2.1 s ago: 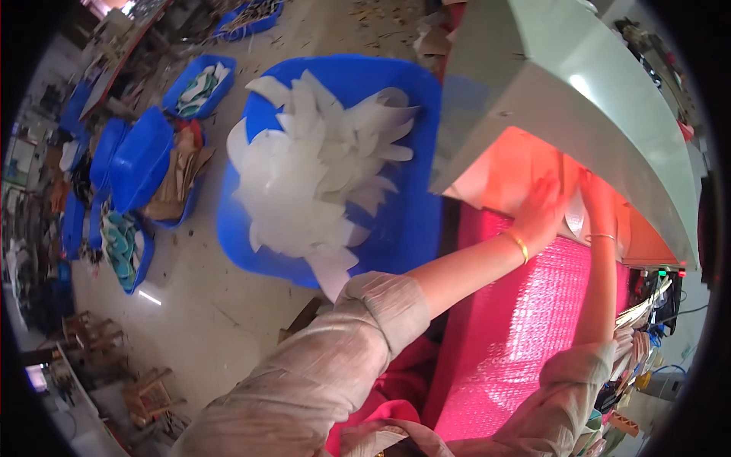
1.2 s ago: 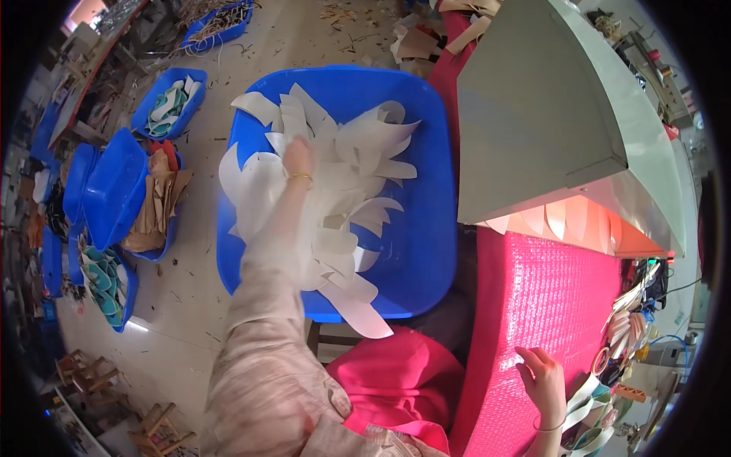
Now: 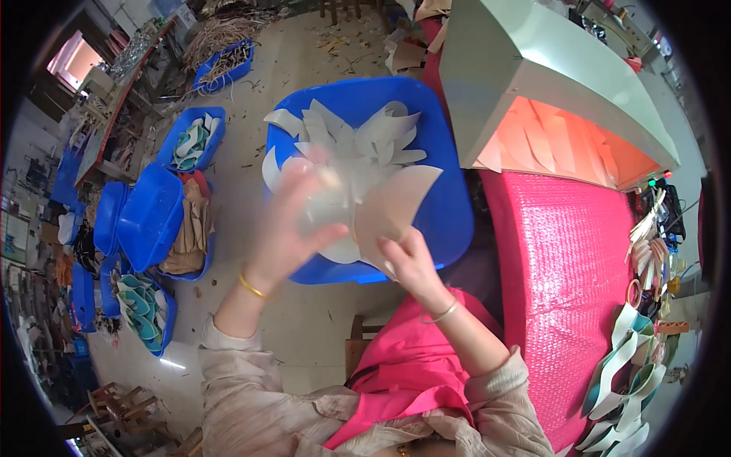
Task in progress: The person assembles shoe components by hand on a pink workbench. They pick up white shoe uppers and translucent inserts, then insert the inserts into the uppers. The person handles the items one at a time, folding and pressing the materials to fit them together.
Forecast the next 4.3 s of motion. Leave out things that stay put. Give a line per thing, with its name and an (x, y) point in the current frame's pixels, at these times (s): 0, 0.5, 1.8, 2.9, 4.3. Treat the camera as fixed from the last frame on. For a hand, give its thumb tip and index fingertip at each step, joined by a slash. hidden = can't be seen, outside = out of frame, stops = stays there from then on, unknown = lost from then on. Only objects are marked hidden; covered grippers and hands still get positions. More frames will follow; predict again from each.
bunch of white stiffener pieces: (365, 206) (419, 253) (571, 158) (570, 156) (590, 165)
left hand: (349, 232)/(330, 172) (383, 266)/(385, 229) (550, 148)/(547, 136) (557, 151)/(555, 150) (629, 348)/(625, 336)
right hand: (375, 237)/(365, 220) (440, 299)/(435, 271) (573, 143)/(573, 132) (573, 147)/(572, 145) (617, 365)/(616, 369)

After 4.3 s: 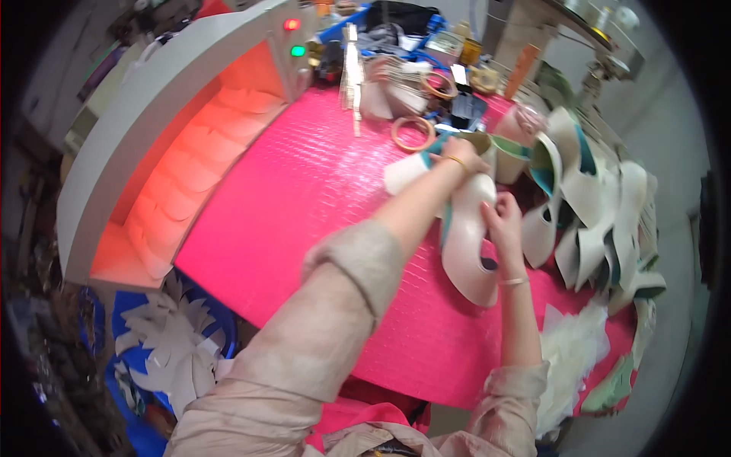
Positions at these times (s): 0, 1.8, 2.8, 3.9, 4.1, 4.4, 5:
white shoe upper with teal and green lining: (468, 240) (412, 366) (381, 299) stops
left hand: (486, 165)/(469, 160) (383, 340)/(394, 325) (545, 351)/(557, 343) stops
right hand: (484, 202)/(490, 204) (434, 387)/(428, 365) (567, 356)/(568, 355) (572, 348)/(575, 347) (570, 351)/(572, 350) (568, 351)/(570, 349) (584, 346)/(582, 347)

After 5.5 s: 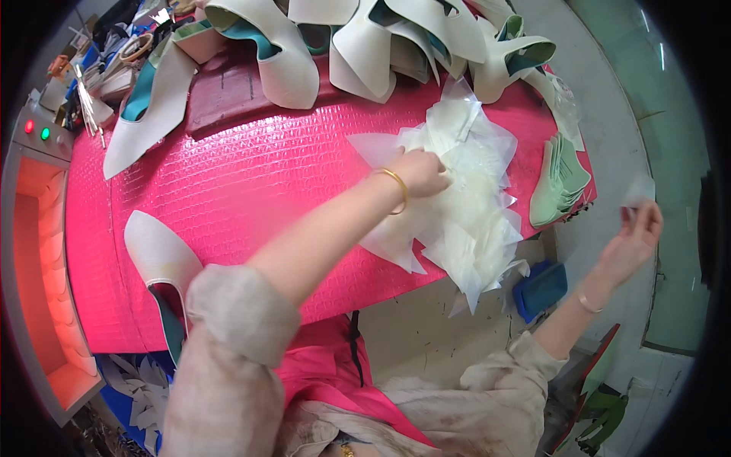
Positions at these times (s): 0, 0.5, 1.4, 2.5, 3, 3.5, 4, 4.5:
white shoe upper with teal and green lining: (163, 268) (163, 268) (163, 268) (179, 324) (163, 319) (129, 246) (131, 239) (131, 239)
translucent toe insert: (440, 171) (250, 239) (177, 273) (172, 275) (151, 275) (121, 212) stops
left hand: (447, 188)/(443, 168) (215, 210)/(231, 218) (154, 282)/(164, 289) (175, 315)/(170, 290) (113, 305)/(107, 283) (76, 142)/(72, 133) (81, 134)/(65, 131) (58, 193)/(59, 191)
right hand: (640, 206)/(637, 199) (283, 228)/(284, 200) (176, 259)/(189, 265) (191, 318)/(168, 282) (164, 285)/(151, 280) (149, 234)/(131, 231) (169, 237)/(151, 236) (194, 231)/(176, 229)

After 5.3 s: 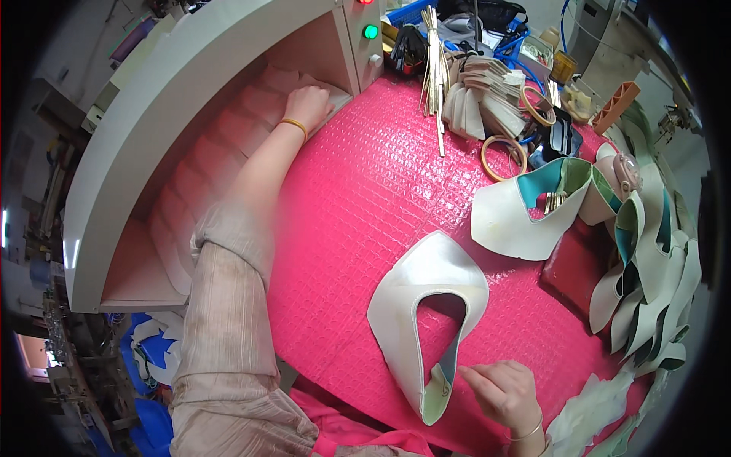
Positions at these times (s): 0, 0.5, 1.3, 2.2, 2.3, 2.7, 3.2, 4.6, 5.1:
white shoe upper with teal and green lining: (425, 308) (425, 308) (425, 308) (425, 308) (424, 310) (485, 355) (475, 350) (477, 367) (553, 307)
long white heel stiffener: (308, 89) (310, 93) (305, 89) (548, 328) (576, 379) (556, 437) outside (541, 424) (599, 402)
left hand: (330, 106)/(320, 99) (343, 100)/(331, 99) (325, 88)/(322, 88) (424, 444)/(431, 416) (422, 420)/(433, 391) outside/(488, 433) outside/(496, 446) (591, 430)/(568, 411) (565, 434)/(587, 399)
right hand: (480, 383)/(467, 371) (485, 380)/(475, 367) (488, 376)/(478, 362) (576, 329)/(564, 294) (599, 393)/(603, 352) (542, 451)/(562, 427) outside/(533, 450) (497, 436)/(562, 399) (513, 388)/(534, 374)

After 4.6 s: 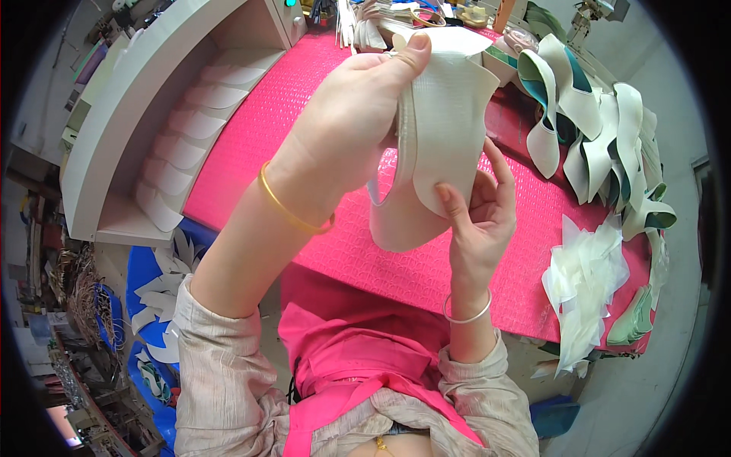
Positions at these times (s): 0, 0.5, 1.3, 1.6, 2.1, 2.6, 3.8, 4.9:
white shoe upper with teal and green lining: (411, 171) (444, 95) (420, 178) (407, 191) (421, 200) (452, 207) (411, 162) (407, 179)
long white heel stiffener: (448, 120) (474, 72) (429, 212) (411, 224) (433, 213) (449, 209) (406, 180) (404, 170)
left hand: (418, 30)/(442, 77) (476, 114)/(474, 89) (409, 272)/(415, 259) (412, 233)/(419, 208) (408, 260)/(410, 240) (415, 224)/(422, 227) (380, 160)/(391, 178) (371, 203)/(376, 184)
right hand: (439, 184)/(483, 138) (449, 172)/(461, 153) (443, 181)/(446, 175) (412, 204)/(417, 192) (449, 170)/(448, 168) (484, 140)/(471, 162) (425, 207)/(403, 197) (384, 204)/(390, 180)

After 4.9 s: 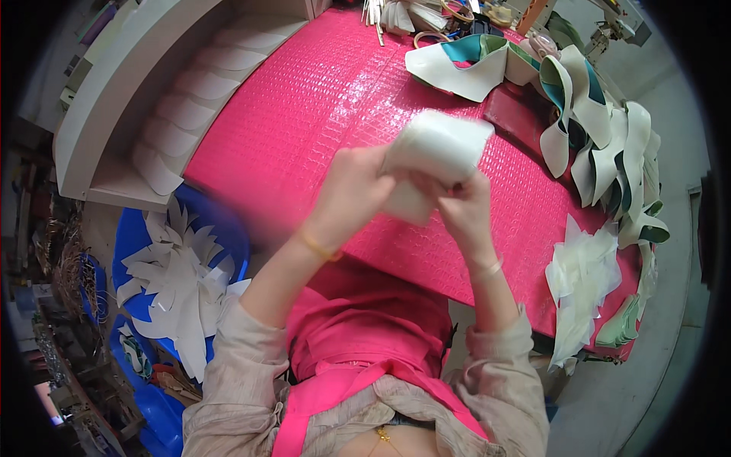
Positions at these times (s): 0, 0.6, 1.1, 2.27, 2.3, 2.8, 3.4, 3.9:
white shoe upper with teal and green lining: (432, 160) (397, 132) (438, 136) (430, 170) (427, 171) (438, 163) (464, 152) (433, 165)
long white heel stiffener: (440, 149) (386, 97) hidden hidden hidden hidden hidden hidden
left hand: (404, 177)/(409, 159) (360, 116)/(331, 103) (350, 64)/(435, 61) (326, 119)/(404, 102) (326, 119)/(403, 102) (349, 94)/(439, 96) (435, 85)/(443, 80) (405, 204)/(435, 187)
right hand: (416, 179)/(422, 156) (450, 125)/(454, 119) (523, 135)/(531, 118) (495, 162)/(485, 173) (498, 157)/(488, 167) (523, 167)/(522, 141) (556, 122)/(533, 111) (481, 116)/(477, 125)

